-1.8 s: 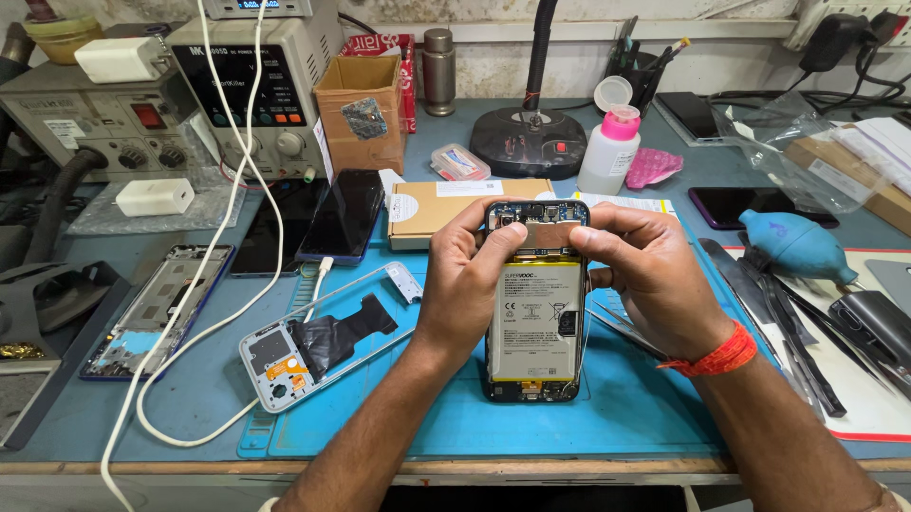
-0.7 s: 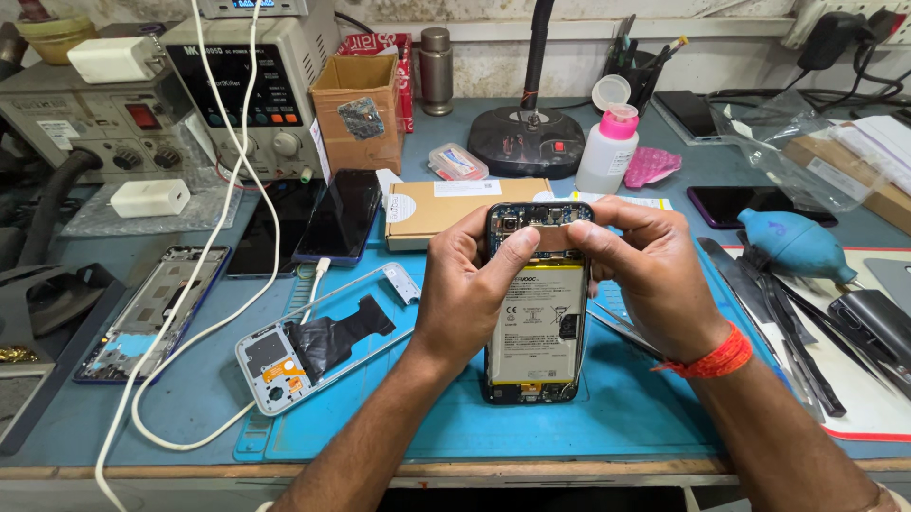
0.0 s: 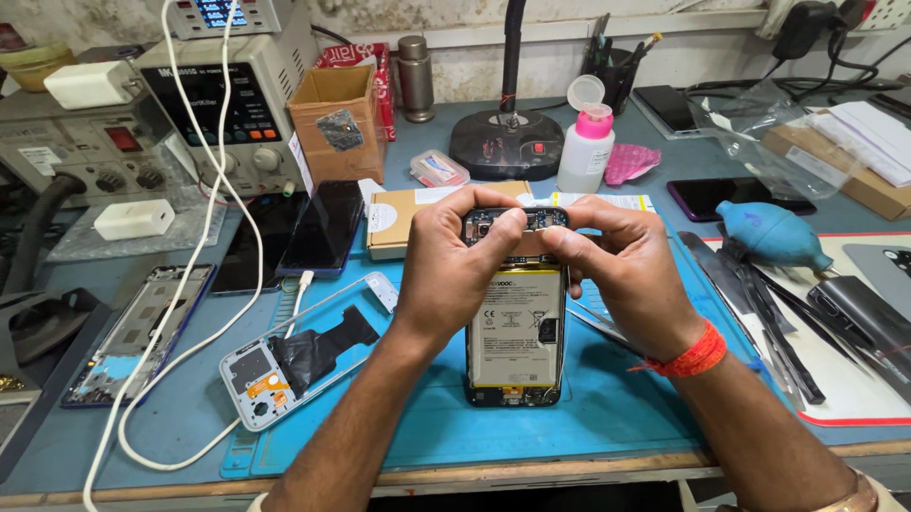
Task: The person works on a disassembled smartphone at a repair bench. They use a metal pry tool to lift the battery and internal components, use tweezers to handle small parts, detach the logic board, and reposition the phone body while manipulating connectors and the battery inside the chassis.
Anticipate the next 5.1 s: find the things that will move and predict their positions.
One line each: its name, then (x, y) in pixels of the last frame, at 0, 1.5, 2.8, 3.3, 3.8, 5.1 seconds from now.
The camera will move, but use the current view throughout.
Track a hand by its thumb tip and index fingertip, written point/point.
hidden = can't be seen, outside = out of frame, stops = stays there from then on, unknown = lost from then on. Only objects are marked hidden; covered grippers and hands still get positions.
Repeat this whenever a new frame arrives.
left hand: (521, 214)/(522, 215) (524, 211)/(524, 217) (513, 253)/(522, 196) (516, 252)/(517, 183) (524, 261)/(519, 196) (535, 249)/(523, 196)
right hand: (553, 237)/(536, 227) (558, 239)/(543, 227) (560, 232)/(544, 227) (558, 233)/(545, 226) (562, 232)/(545, 222) (571, 224)/(544, 214)

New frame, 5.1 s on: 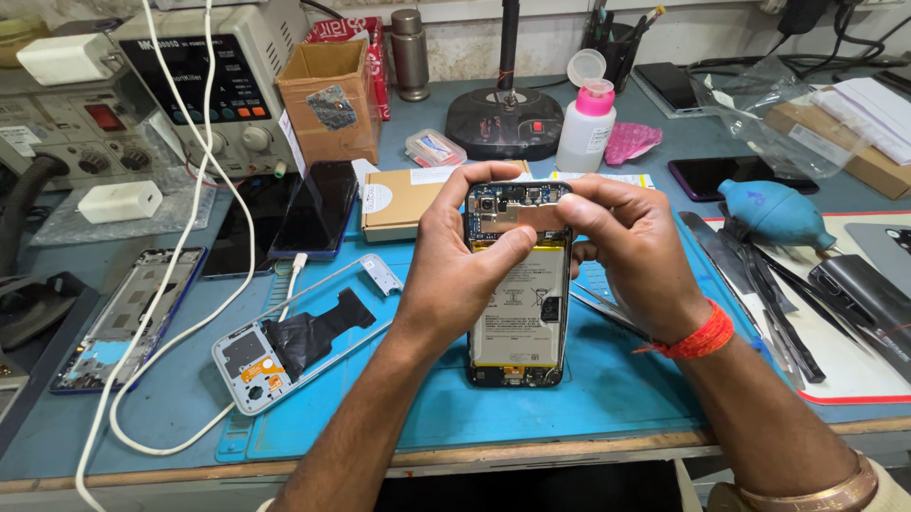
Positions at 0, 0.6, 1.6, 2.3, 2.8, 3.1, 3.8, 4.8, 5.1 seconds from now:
left hand: (533, 230)/(521, 176) (529, 227)/(512, 171) (536, 231)/(518, 171) (542, 233)/(523, 171) (538, 234)/(521, 166) (502, 258)/(491, 165) (487, 243)/(483, 169) (485, 243)/(487, 164) (480, 245)/(484, 166)
right hand: (570, 205)/(543, 196) (556, 237)/(558, 219) (565, 227)/(576, 157) (560, 226)/(546, 194) (566, 227)/(548, 188) (557, 234)/(551, 195) (556, 232)/(549, 195) stops

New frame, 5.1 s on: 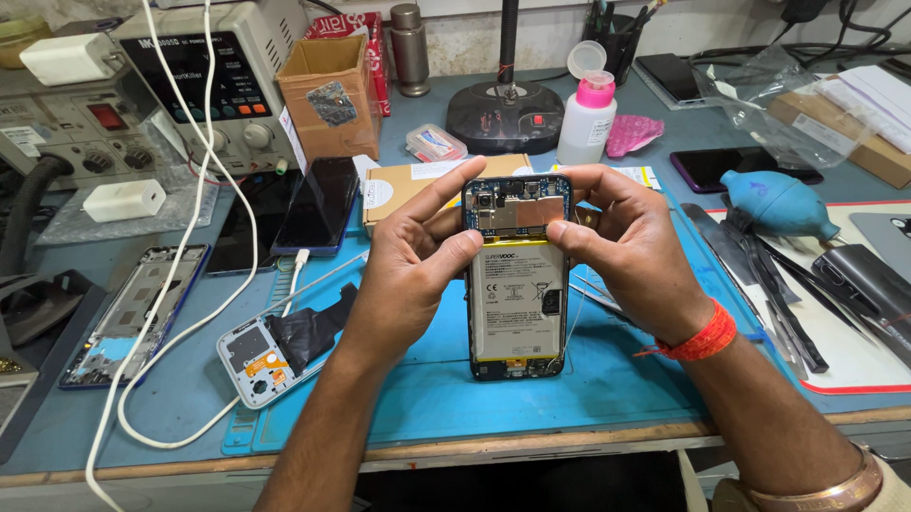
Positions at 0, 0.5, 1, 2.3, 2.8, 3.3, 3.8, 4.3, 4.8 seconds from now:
opened smartphone with exposed battery: (517, 279) (517, 280) (516, 279) (515, 279) (515, 280) (514, 280) (513, 279) (497, 272) (495, 288)
left hand: (481, 239)/(484, 161) (483, 237)/(494, 163) (481, 240)/(492, 165) (477, 238)/(494, 168) (480, 243)/(486, 165) (479, 238)/(486, 163) (478, 238)/(488, 164) (480, 252)/(434, 178) (476, 291)/(400, 227)
right hand: (553, 228)/(544, 187) (553, 228)/(543, 188) (552, 229)/(543, 188) (550, 229)/(541, 183) (550, 229)/(541, 183) (550, 229)/(541, 183) (548, 231)/(539, 185) (520, 253)/(578, 125) (523, 377)/(543, 205)

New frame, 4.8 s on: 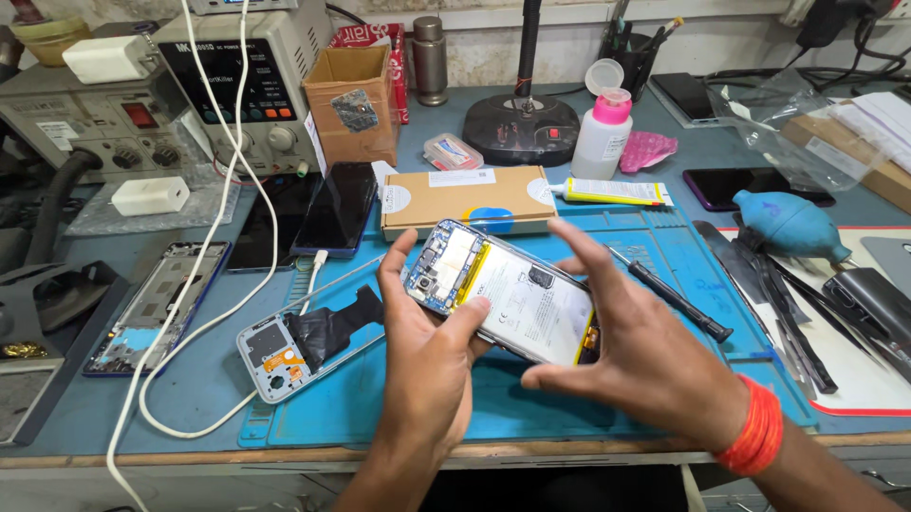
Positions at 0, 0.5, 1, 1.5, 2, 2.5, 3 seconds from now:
opened smartphone with exposed battery: (505, 296) (553, 355) (562, 366) (571, 365) stops
metal tweezers: (633, 325) (633, 325) (633, 325) (633, 325) (650, 267) (637, 230) (645, 231)
left hand: (486, 297)/(414, 232) (497, 373)/(456, 275) (508, 392)/(485, 312) (492, 327)/(497, 314) (496, 322)/(500, 307) stops
right hand: (530, 385)/(556, 217) (605, 416)/(585, 286) (612, 391)/(588, 296) (654, 310)/(670, 299) (670, 264)/(680, 260) (651, 243)/(642, 235) (640, 257)/(633, 251)

